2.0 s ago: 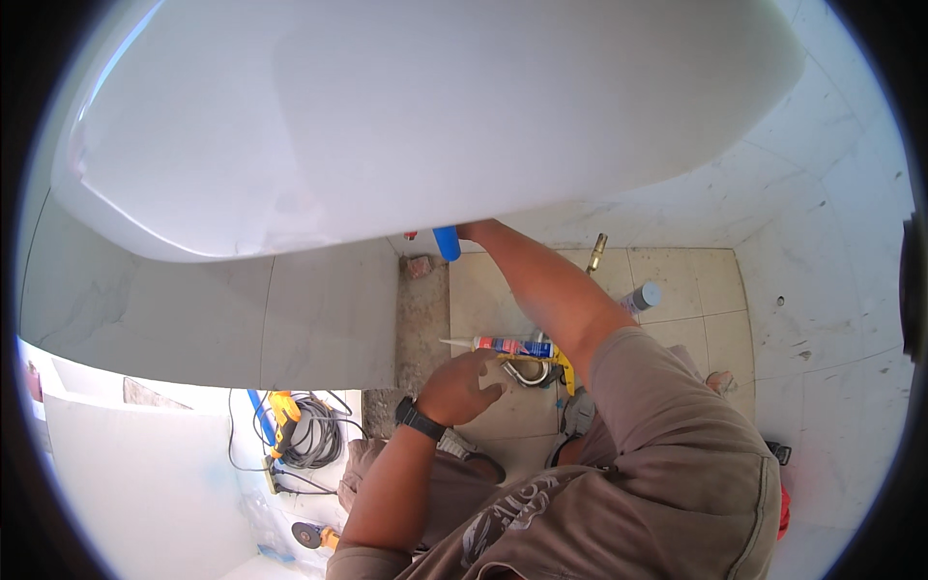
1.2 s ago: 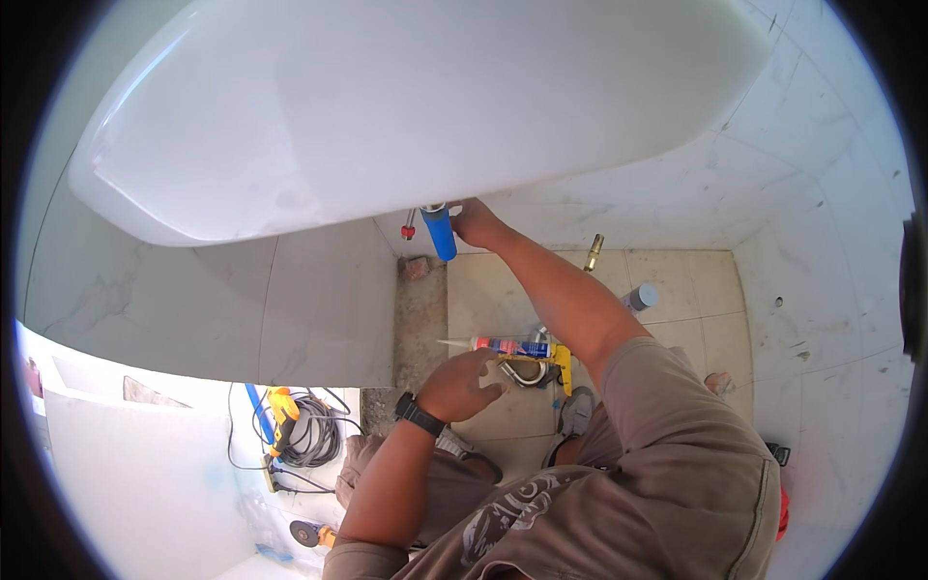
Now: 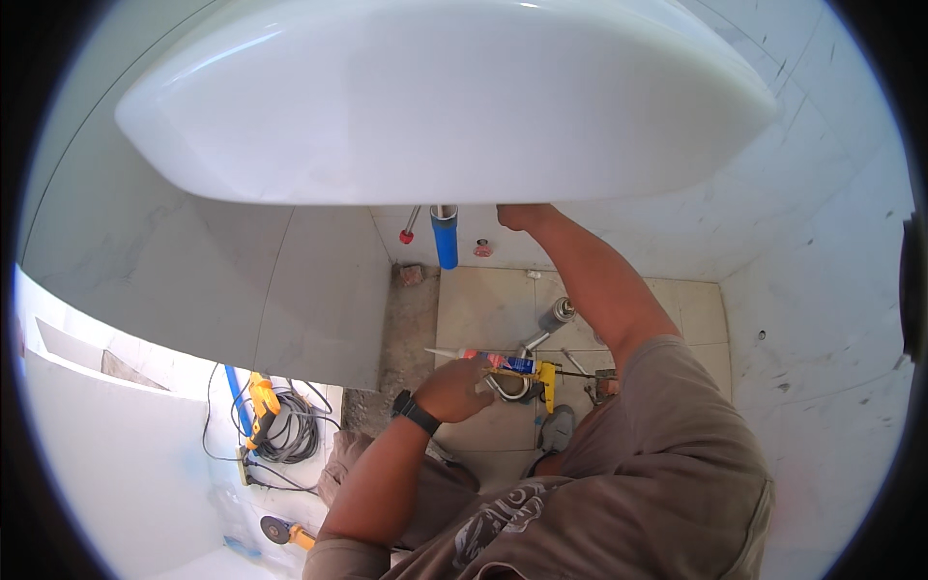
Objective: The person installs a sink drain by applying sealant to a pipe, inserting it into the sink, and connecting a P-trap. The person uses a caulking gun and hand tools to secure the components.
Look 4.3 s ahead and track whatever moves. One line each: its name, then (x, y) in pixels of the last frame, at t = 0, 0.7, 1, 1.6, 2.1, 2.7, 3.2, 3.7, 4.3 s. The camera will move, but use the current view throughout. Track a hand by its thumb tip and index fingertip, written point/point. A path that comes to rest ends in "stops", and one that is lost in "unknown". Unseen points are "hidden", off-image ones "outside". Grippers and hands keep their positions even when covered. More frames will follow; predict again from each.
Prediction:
left hand: (495, 398)/(489, 361) (500, 390)/(488, 365) (494, 388)/(485, 358) (485, 391)/(473, 359) (487, 393)/(475, 362) (488, 395)/(479, 362) (445, 357)/(430, 333) (457, 376)/(438, 355) (442, 407)/(422, 380)
right hand: (502, 202)/(484, 173) (520, 200)/(485, 169) (529, 216)/(517, 193) (473, 156)/(463, 158) (479, 145)/(461, 142) (507, 133)/(485, 133) (546, 315)/(542, 295) (579, 282)/(531, 310) (588, 326)/(586, 317)

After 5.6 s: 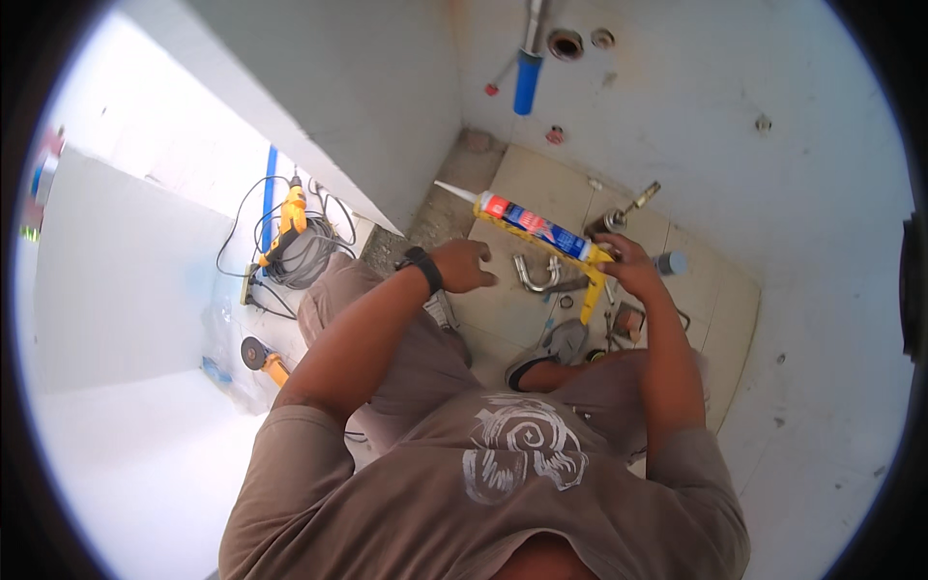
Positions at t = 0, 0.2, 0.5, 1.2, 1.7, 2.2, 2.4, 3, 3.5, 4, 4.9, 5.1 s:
yellow caulking gun with sealant tube: (539, 231) (555, 228) (550, 221) (491, 197) (530, 211) (470, 177) (435, 179) (444, 235) (450, 236) (436, 208) (448, 205) (450, 208)
left hand: (497, 282)/(483, 253) (554, 264)/(538, 236) (575, 237)/(570, 218) (513, 204)/(499, 187) (558, 227)/(543, 195) (515, 197)/(474, 140) (487, 199)/(438, 138) (464, 269)/(470, 206) (463, 273)/(470, 221) (457, 233)/(456, 191) (465, 234)/(465, 196) (463, 241)/(466, 204)
right hand: (599, 268)/(599, 239) (631, 275)/(625, 239) (629, 280)/(623, 233) (556, 254)/(584, 245) (539, 270)/(591, 239) (581, 266)/(592, 239) (568, 277)/(575, 244) (657, 301)/(566, 188) (621, 302)/(594, 201) (622, 200)/(602, 153) (562, 107)/(569, 62) (561, 99)/(568, 62)

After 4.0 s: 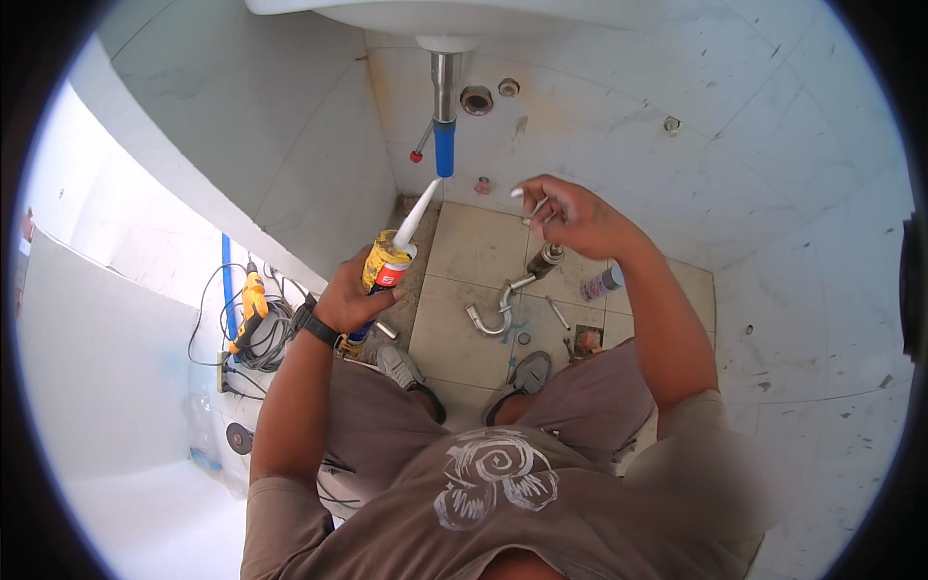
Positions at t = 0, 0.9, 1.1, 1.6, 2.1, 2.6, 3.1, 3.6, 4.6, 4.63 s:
yellow caulking gun with sealant tube: (380, 275) (390, 264) (391, 267) (394, 270) (393, 269) (395, 267) (296, 326) (201, 419) (258, 419) (256, 419)
left hand: (402, 295)/(396, 258) (409, 294)/(404, 261) (409, 301)/(406, 268) (411, 305)/(410, 267) (412, 303)/(412, 263) (414, 298)/(414, 258) (359, 321)/(327, 260) (238, 419)/(220, 418) (282, 412)/(263, 416) (282, 407)/(261, 411)
right hand: (540, 234)/(515, 196) (481, 159)/(481, 115) (479, 151)/(481, 115) (484, 151)/(479, 121) (497, 150)/(491, 117) (516, 148)/(512, 123) (552, 268)/(562, 243) (585, 292)/(594, 270) (540, 300)/(523, 305) (537, 288)/(506, 302)

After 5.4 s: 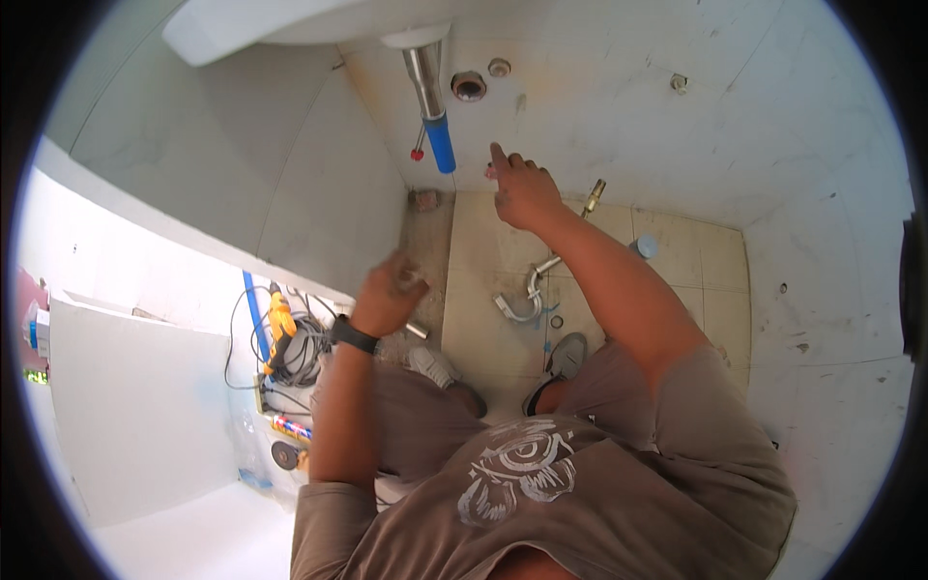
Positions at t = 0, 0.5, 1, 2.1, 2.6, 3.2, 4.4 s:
chrome P-trap pipe: (534, 312) (534, 312) (534, 312) (534, 312) (523, 309) (483, 292) (468, 263)
left hand: (425, 286)/(412, 250) (454, 293)/(442, 267) (458, 290)/(446, 264) (460, 292)/(450, 265) (447, 312)/(433, 289) (454, 294)/(434, 268) (462, 285)/(454, 276)
right hand: (503, 195)/(499, 149) (456, 112)/(456, 99) (473, 119)/(467, 95) (524, 258)/(537, 262) (527, 315)/(540, 301) (477, 296)/(485, 264) (552, 302)/(558, 304)

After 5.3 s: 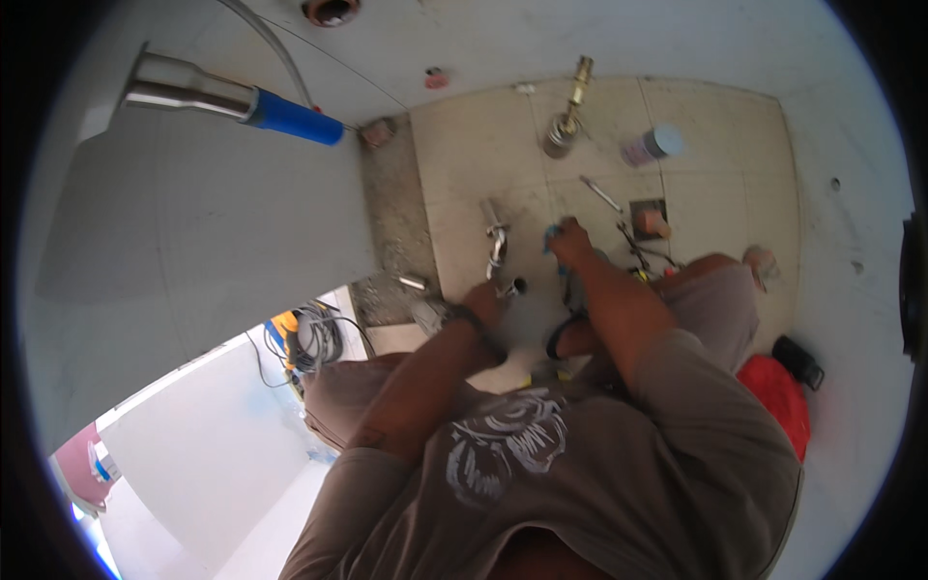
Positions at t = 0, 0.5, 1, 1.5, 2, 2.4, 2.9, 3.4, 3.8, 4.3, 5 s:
chrome P-trap pipe: (496, 264) (516, 273) stops
chrome slip nut: hidden (506, 198) (374, 138) (355, 138) (351, 137) (348, 137) (346, 134) (319, 133) (328, 117) (328, 120) (333, 126)
left hand: (511, 304)/(501, 283) (473, 230)/(455, 213) (372, 149)/(373, 136) (376, 134)/(353, 112) (374, 127)/(351, 108) (375, 128)/(356, 115) (373, 124)/(353, 121) (344, 124)/(342, 98) (347, 132)/(342, 95) (351, 135)/(347, 98) (360, 128)/(355, 96)
right hand: (551, 238)/(562, 226) (510, 179)/(495, 189) (391, 105)/(381, 128) (383, 95)/(365, 107) (384, 90)/(369, 102) (379, 92)/(359, 102) (387, 95)/(373, 102) (393, 103)/(382, 109) (376, 111)/(366, 106) stops

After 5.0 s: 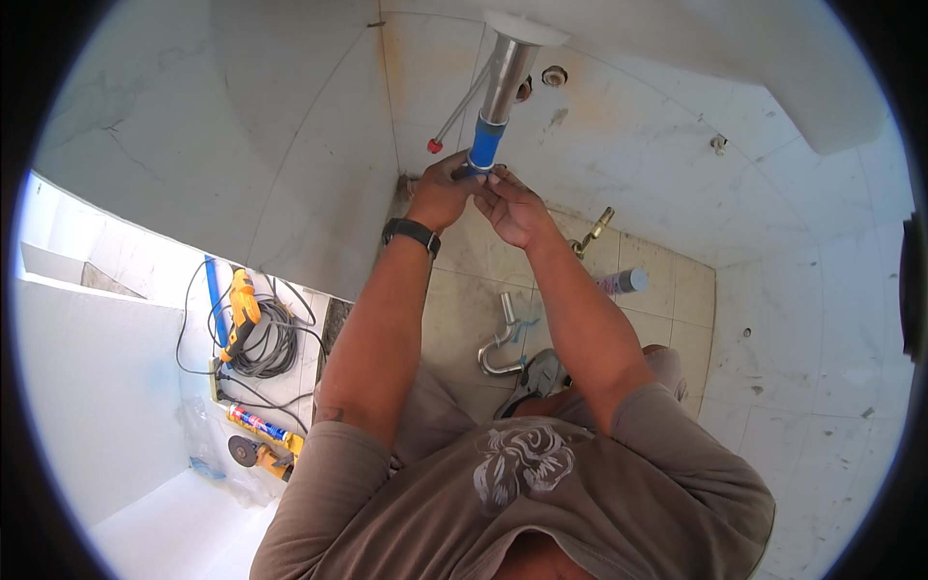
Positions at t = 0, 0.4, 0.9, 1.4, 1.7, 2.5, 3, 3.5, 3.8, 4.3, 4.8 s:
chrome P-trap pipe: (489, 349) (489, 349) (489, 349) (489, 349) (489, 349) (489, 349) (489, 349) (489, 349) (489, 349) (474, 352) (477, 333)
chrome slip nut: (478, 167) (480, 164) (477, 165) (473, 170) (474, 170) (476, 165) (477, 163) (473, 162) (460, 159) (448, 159) (444, 159)
left hand: (476, 179)/(478, 154) (483, 178)/(482, 156) (481, 180)/(476, 157) (474, 179)/(469, 169) (473, 179)/(471, 170) (475, 174)/(467, 170) (477, 172)/(475, 170) (470, 173)/(468, 154) (469, 192)/(449, 158) (471, 202)/(448, 168) (461, 227)/(439, 206)
right hand: (493, 174)/(482, 165) (493, 175)/(486, 171) (481, 177)/(480, 179) (486, 176)/(480, 176) (485, 176)/(479, 171) (483, 173)/(480, 169) (484, 170)/(479, 166) (505, 176)/(502, 159) (511, 316)/(517, 318) (496, 366)/(511, 359) (502, 336)/(502, 326)

